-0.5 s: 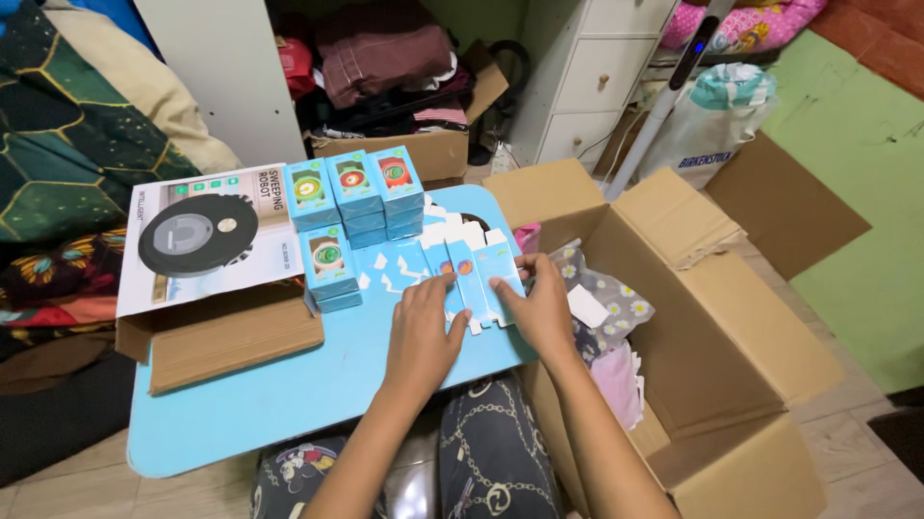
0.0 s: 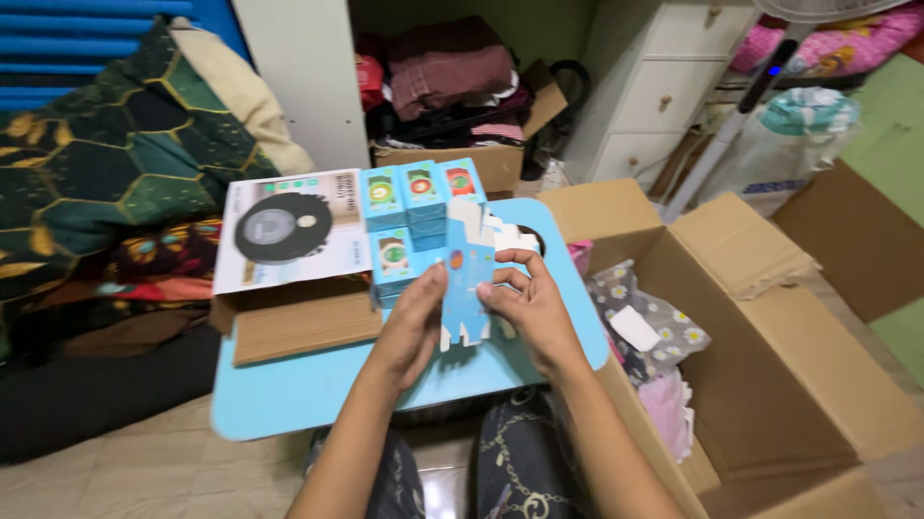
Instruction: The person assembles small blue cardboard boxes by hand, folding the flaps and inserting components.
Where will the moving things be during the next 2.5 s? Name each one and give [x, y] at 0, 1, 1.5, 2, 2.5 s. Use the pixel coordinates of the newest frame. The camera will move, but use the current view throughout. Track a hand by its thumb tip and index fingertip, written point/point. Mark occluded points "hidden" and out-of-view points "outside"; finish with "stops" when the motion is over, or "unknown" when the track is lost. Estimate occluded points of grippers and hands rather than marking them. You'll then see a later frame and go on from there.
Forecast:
flat blue cardboard box blank: [465, 277] [408, 279] [399, 283] [428, 269] [408, 294]
left hand: [439, 272]/[465, 262] [359, 246]/[437, 240] [362, 243]/[411, 239] [391, 250]/[403, 226] [371, 254]/[400, 226]
right hand: [485, 291]/[497, 260] [462, 325]/[443, 307] [427, 357]/[427, 307] [491, 292]/[456, 285] [430, 366]/[444, 273]

